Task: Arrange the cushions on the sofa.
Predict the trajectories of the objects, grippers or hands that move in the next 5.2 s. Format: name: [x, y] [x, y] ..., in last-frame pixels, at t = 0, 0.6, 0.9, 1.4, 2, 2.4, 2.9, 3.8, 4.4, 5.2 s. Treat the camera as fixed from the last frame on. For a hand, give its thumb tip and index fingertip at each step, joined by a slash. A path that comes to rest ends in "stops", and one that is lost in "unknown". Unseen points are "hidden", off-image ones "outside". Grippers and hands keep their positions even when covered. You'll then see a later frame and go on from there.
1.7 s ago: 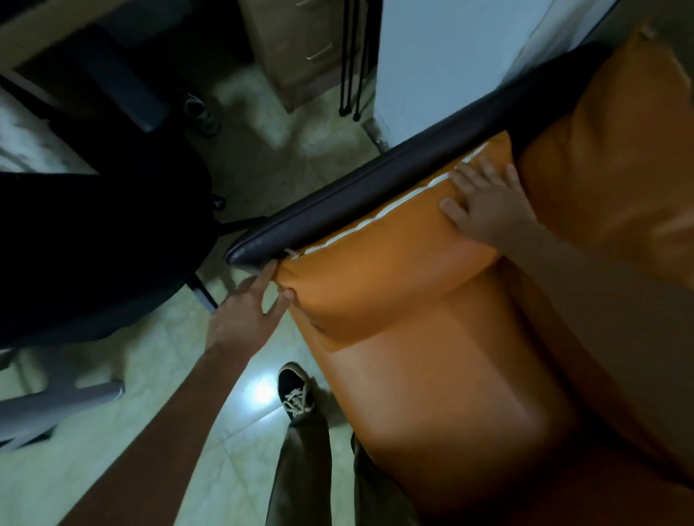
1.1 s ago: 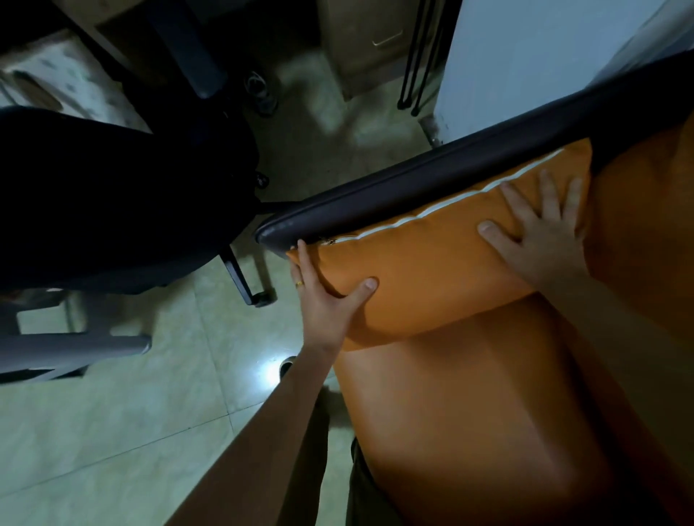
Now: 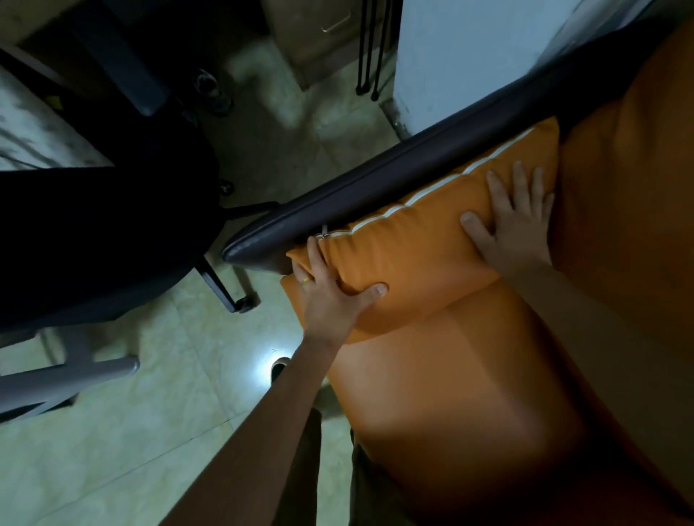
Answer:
small orange cushion with white zipper: [425, 244] [402, 222] stops
small plain orange cushion: hidden hidden outside outside outside outside outside outside outside [589, 511]
left hand: [389, 286]/[310, 235] [415, 297]/[424, 267] [466, 334]/[479, 314] [586, 505]/[599, 492] outside outside outside outside outside outside
right hand: [464, 215]/[490, 174] [469, 275]/[484, 234] [536, 356]/[564, 324] outside outside outside outside outside outside outside

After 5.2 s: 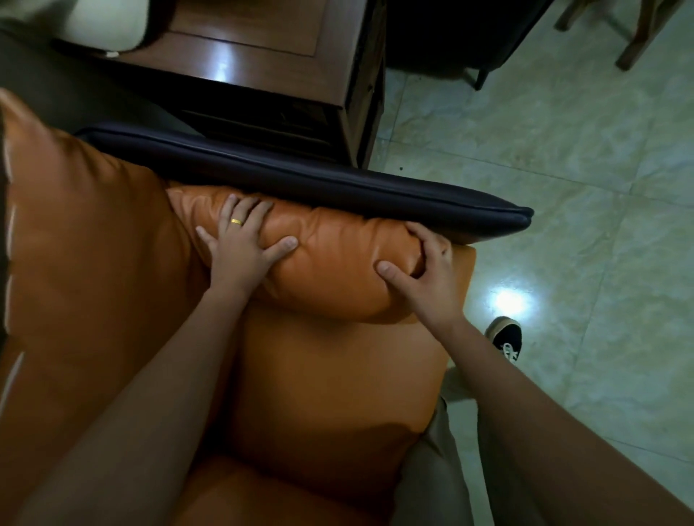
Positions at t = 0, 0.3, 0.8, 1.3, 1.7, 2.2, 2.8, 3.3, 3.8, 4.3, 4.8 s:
small plain orange cushion: [312, 255] [322, 256] [335, 249] stops
left hand: [294, 236]/[270, 203] [300, 250]/[267, 219] [347, 319]/[318, 296] [408, 446]/[380, 430] [437, 492]/[409, 482] outside outside outside outside [420, 490]/[396, 491] [392, 445]/[365, 444]
right hand: [382, 265]/[410, 223] [410, 274]/[453, 223] [438, 342]/[431, 309] [451, 416]/[440, 398] [443, 468]/[442, 458] [403, 507]/[377, 491] [394, 486]/[374, 484] [397, 493]/[374, 484] [390, 489]/[371, 488] [418, 446]/[395, 436] [408, 415]/[387, 398]

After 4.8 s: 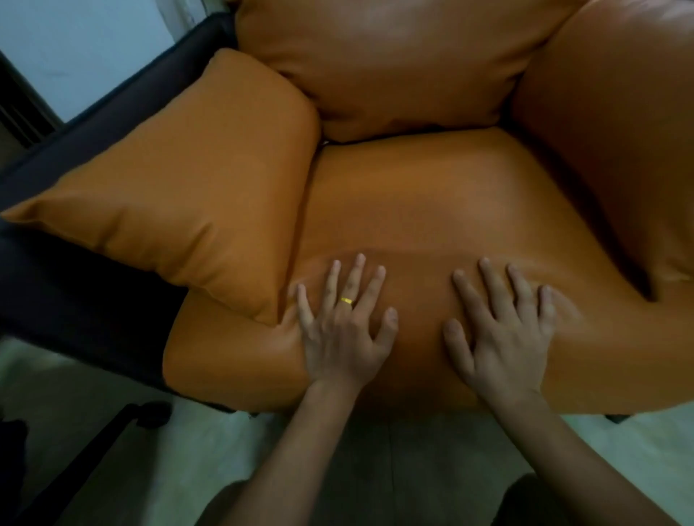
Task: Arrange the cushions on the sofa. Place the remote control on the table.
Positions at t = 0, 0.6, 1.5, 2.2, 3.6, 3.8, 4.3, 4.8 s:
left hand: [389, 307]/[377, 269] [437, 323]/[427, 281] [517, 321]/[491, 274] [524, 327]/[496, 276] unknown
right hand: [453, 314]/[468, 271] [545, 351]/[589, 315] [648, 298]/outside [655, 331]/outside unknown

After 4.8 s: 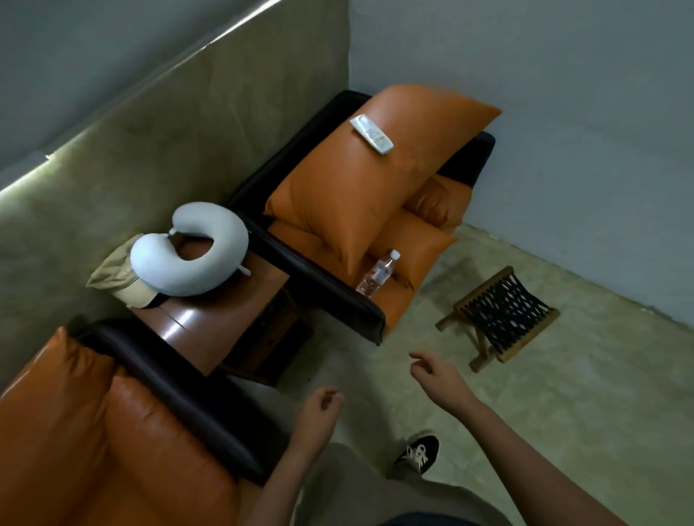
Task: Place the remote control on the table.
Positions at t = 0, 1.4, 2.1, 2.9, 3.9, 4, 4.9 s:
white remote control: [372, 133] [372, 126] [363, 136] [272, 231] [182, 319] [179, 323] [173, 317]
left hand: [340, 398]/[340, 395] [357, 141]/[352, 131] [350, 182]/[344, 170] [287, 312]/[275, 305] [171, 337]/[162, 333] [174, 338]/[164, 333] [192, 339]/[168, 330]
right hand: [413, 367]/[409, 354] [377, 143]/[386, 122] [368, 151]/[375, 133] [289, 230]/[277, 216] [194, 328]/[193, 305] [191, 335]/[188, 308] [198, 326]/[183, 313]

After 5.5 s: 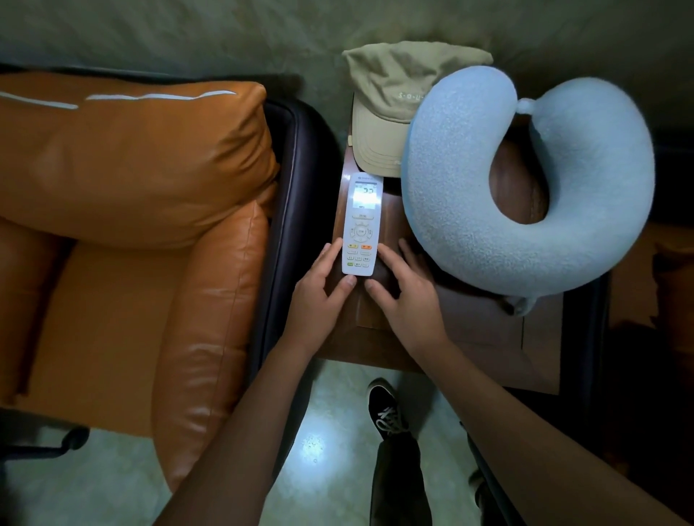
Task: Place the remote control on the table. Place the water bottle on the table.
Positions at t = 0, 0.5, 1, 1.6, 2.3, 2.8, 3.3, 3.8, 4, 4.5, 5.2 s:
clear plastic water bottle: [624, 506] [624, 506] [624, 506] [624, 506] [624, 506] outside outside outside outside outside [444, 315]
left hand: [350, 277]/[341, 236] [348, 366]/[327, 322] [471, 510]/[463, 464] outside outside outside outside outside outside outside [450, 365]/[430, 305]
right hand: [369, 282]/[378, 239] [431, 380]/[432, 339] outside/[573, 505] outside outside outside outside outside outside outside [465, 358]/[496, 295]

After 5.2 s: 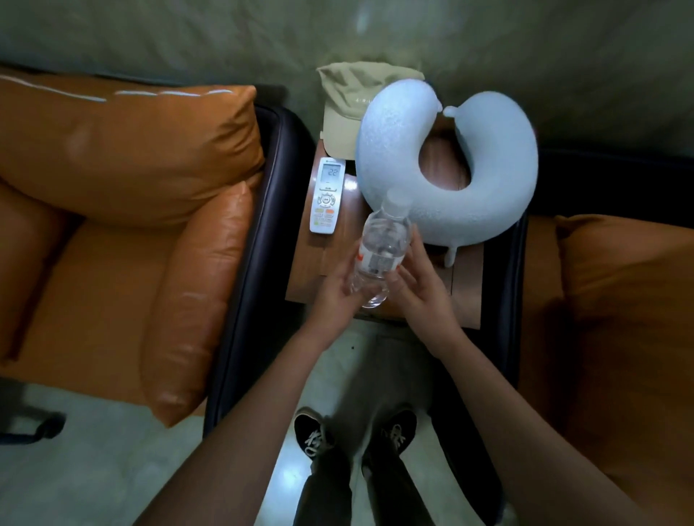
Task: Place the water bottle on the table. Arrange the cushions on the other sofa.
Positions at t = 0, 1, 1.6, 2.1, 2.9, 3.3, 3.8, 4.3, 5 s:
clear plastic water bottle: [381, 249] [372, 253] [370, 213] [366, 203] stops
left hand: [384, 285]/[369, 239] [359, 308]/[352, 272] [361, 276]/[345, 232] [362, 266]/[345, 222] [340, 360]/[329, 323] [367, 480]/[372, 428] outside outside outside
right hand: [393, 275]/[415, 230] [378, 304]/[385, 273] [369, 281]/[384, 237] [367, 280]/[377, 232] [403, 367]/[423, 332] outside/[484, 503] outside outside outside

